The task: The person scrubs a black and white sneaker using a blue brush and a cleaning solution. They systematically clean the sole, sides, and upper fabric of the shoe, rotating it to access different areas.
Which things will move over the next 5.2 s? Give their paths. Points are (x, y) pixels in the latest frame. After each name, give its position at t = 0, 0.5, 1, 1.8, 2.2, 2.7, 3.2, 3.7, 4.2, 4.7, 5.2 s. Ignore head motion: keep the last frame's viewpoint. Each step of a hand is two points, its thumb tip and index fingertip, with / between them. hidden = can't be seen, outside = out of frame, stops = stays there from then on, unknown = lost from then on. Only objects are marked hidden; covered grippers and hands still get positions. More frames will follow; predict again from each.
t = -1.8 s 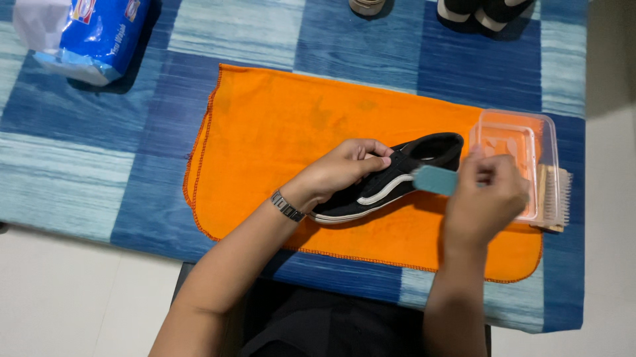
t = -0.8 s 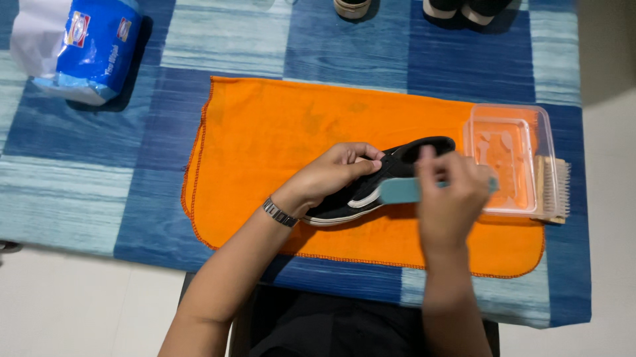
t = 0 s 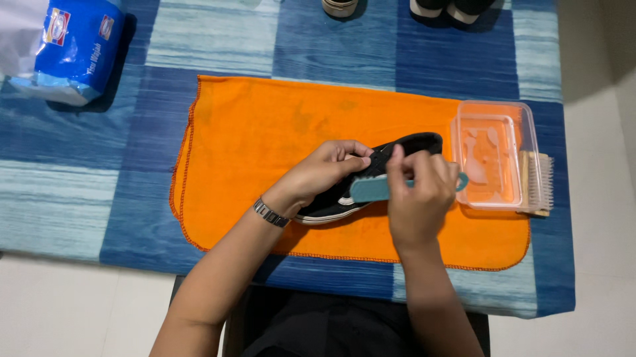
blue scrub brush: (397, 186) (402, 184) (418, 181) (517, 187) (429, 201) (427, 197) (425, 195) (424, 195) (444, 188) (441, 185) (423, 193)
left hand: (370, 160)/(377, 159) (369, 159)/(376, 158) (369, 158)/(374, 157) (387, 192)/(381, 178) (389, 191)/(384, 185) stops
right hand: (409, 147)/(411, 170) (413, 142)/(418, 169) (437, 140)/(439, 168) (522, 185)/(492, 163) (417, 204)/(431, 172) (410, 207)/(421, 172) (420, 201)/(436, 170) (413, 200)/(423, 170) (425, 200)/(436, 169) (434, 194)/(449, 161) (416, 203)/(421, 168)

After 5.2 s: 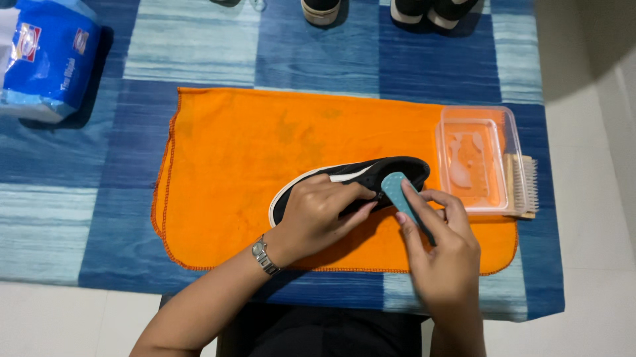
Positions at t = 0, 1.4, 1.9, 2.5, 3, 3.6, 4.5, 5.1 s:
black and white sneaker: (350, 186) (339, 159) (333, 156) (333, 158) (331, 158) (332, 158) (333, 159) (382, 151)
blue scrub brush: (408, 205) (409, 222) (398, 224) (388, 227) (396, 212) (395, 209) (411, 196) (430, 205)
left hand: (374, 204)/(369, 198) (324, 157)/(330, 170) (359, 226)/(345, 213) (355, 220)/(337, 217) (358, 225)/(342, 216) (358, 226)/(343, 215) (387, 258)/(352, 219) (332, 195)/(347, 201)
right hand: (402, 216)/(405, 181) (394, 231)/(391, 198) (384, 241)/(377, 205) (382, 244)/(367, 212) (396, 224)/(387, 188) (396, 219)/(388, 185) (401, 216)/(393, 183) (418, 213)/(426, 178)

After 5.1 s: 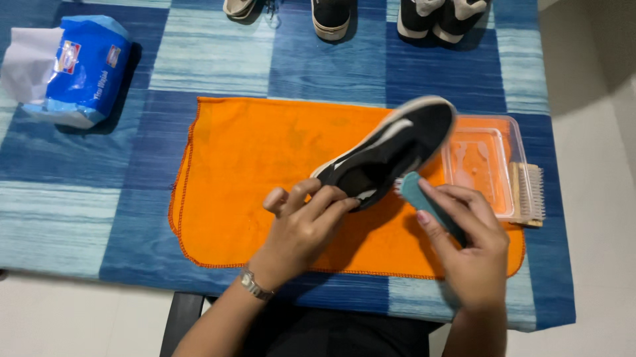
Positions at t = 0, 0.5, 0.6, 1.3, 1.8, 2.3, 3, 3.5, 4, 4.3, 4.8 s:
black and white sneaker: (385, 155) (348, 159) (336, 158) (337, 164) (336, 165) (337, 165) (342, 166) (329, 193) (332, 192) stops
blue scrub brush: (430, 206) (392, 200) (388, 196) (353, 193) (336, 212) (339, 207) (369, 186) (417, 174) (402, 202) (414, 201) (411, 193)
left hand: (337, 196)/(351, 202) (314, 193)/(327, 199) (306, 190)/(320, 196) (316, 220)/(295, 193) (313, 220)/(295, 195) (312, 218)/(294, 196) (320, 222)/(312, 204) (263, 190)/(283, 202) (308, 215)/(309, 193) (345, 205)/(348, 183) (363, 219)/(351, 194)
right hand: (419, 215)/(427, 181) (385, 208)/(392, 180) (382, 205)/(387, 178) (345, 209)/(337, 175) (333, 227)/(325, 193) (338, 220)/(328, 190) (359, 195)/(352, 168) (413, 181)/(420, 149) (395, 214)/(396, 184) (411, 212)/(412, 180) (410, 221)/(394, 188)

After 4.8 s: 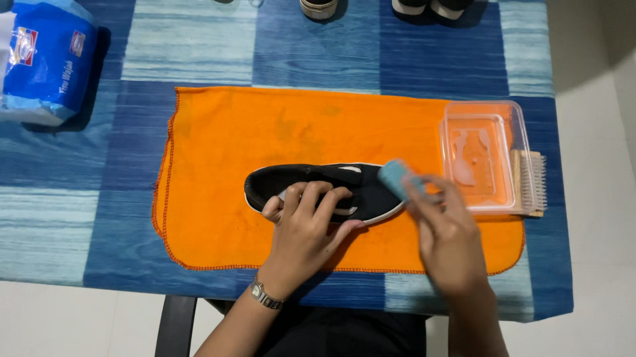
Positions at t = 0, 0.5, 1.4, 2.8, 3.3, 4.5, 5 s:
blue scrub brush: (407, 190) (385, 201) (378, 204) (389, 208) (394, 205) (379, 213) (377, 213)
left hand: (357, 220)/(343, 193) (355, 219)/(342, 192) (355, 220)/(343, 194) (355, 220)/(345, 195) (355, 220)/(344, 193) (274, 194)/(261, 177) (272, 196)/(262, 177)
right hand: (406, 220)/(389, 187) (389, 227)/(378, 192) (375, 217)/(376, 185) (378, 227)/(380, 192) (395, 216)/(401, 185) (379, 221)/(389, 192) (377, 222)/(382, 194)

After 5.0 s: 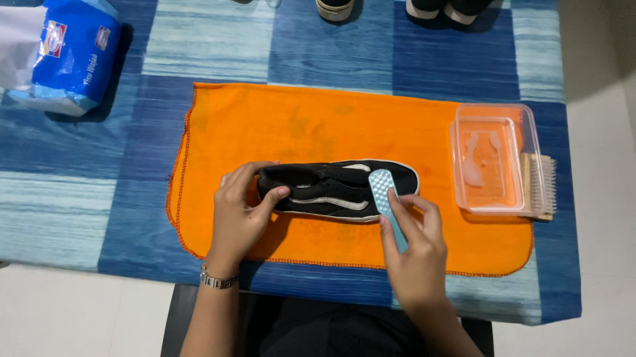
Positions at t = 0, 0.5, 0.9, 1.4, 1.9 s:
blue scrub brush: (389, 208) (399, 208) (448, 179) (409, 153) (431, 160)
left hand: (286, 187)/(277, 169) (289, 189)/(277, 169) (287, 192)/(276, 168) (286, 197)/(274, 168) (346, 202)/(336, 160)
right hand: (388, 216)/(394, 189) (391, 220)/(398, 192) (444, 187)/(462, 162) (415, 156)/(411, 155) (434, 179)/(447, 152)

